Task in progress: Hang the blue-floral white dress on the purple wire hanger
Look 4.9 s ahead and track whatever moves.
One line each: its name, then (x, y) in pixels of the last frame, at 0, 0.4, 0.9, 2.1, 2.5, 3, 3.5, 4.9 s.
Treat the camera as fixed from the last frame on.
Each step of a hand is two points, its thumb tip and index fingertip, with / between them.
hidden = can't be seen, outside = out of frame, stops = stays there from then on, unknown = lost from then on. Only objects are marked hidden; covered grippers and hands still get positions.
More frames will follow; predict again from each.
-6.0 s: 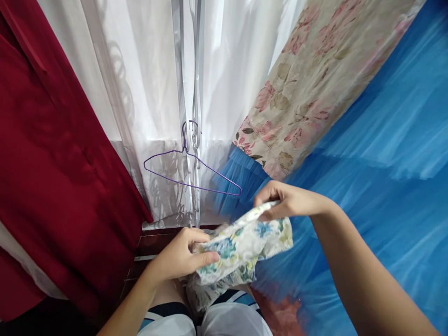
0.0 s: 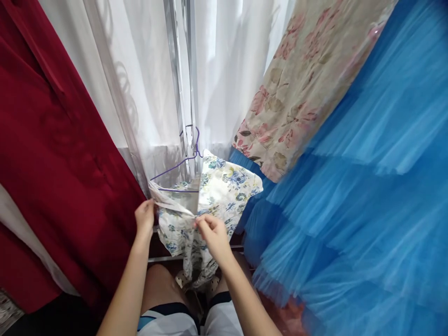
blue-floral white dress: (202, 213) (224, 225) (235, 236) (218, 218) (221, 232) (207, 213) (200, 210) hidden
purple wire hanger: (193, 170) (193, 170) (193, 170) (193, 165) (194, 167) (193, 163) (194, 158) hidden
left hand: (154, 198)/(156, 202) (207, 223)/(210, 226) (219, 231)/(234, 234) (185, 229)/(187, 234) (175, 235)/(176, 241) (154, 212)/(159, 209) (155, 157)/(161, 157) unknown
right hand: (199, 219)/(196, 228) (242, 229)/(239, 233) unknown

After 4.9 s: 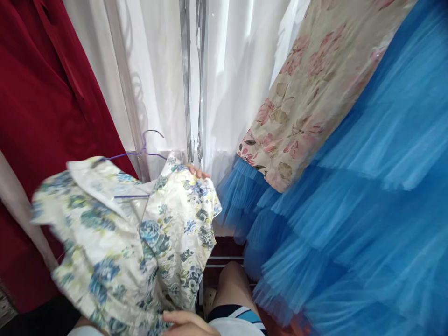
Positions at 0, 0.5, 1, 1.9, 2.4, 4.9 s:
blue-floral white dress: hidden (192, 241) (184, 239) (186, 228) (187, 224) (220, 268)

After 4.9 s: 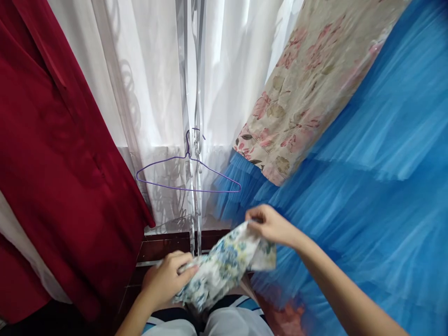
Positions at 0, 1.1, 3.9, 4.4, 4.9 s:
blue-floral white dress: (224, 264) (186, 214) (195, 235) (201, 225) (199, 218)
purple wire hanger: (188, 173) (187, 165) (205, 171) stops
right hand: (253, 227)/(254, 232) (214, 171)/(211, 175) (211, 249)/(214, 266) (210, 258)/(213, 272) (210, 172)/(208, 183)

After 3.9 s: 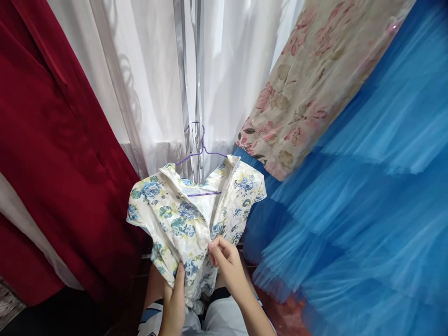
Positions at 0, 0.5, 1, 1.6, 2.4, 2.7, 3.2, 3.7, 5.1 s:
blue-floral white dress: (195, 229) (201, 219) (199, 212) (205, 218) (211, 219) (224, 226) (234, 292) (222, 293) (198, 227)
left hand: (178, 262)/(168, 250) (208, 253)/(209, 257) (203, 265)/(216, 259) (203, 170)/(204, 173) (160, 206)/(161, 209) (196, 216)/(198, 219) (246, 268)/(251, 254) (192, 290)/(179, 287) (172, 164)/(173, 164)
right hand: (210, 242)/(214, 258) (209, 250)/(212, 264) (209, 166)/(207, 177) (207, 176)/(212, 186) (212, 218)/(218, 229) (243, 234)/(249, 247) (237, 246)/(223, 260) (248, 318)/(244, 306) (241, 194)/(244, 170)

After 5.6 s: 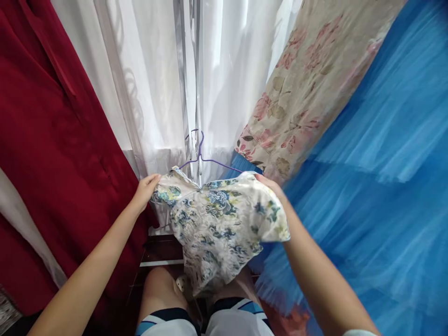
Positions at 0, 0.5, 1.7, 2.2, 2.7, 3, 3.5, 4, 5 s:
blue-floral white dress: (214, 229) (204, 229) hidden (192, 241) (181, 235) (182, 237) (187, 229) (188, 230) (186, 233)
purple wire hanger: (201, 169) (201, 165) hidden hidden (185, 176) stops
left hand: (164, 178)/(164, 181) (141, 186)/(143, 186) unknown

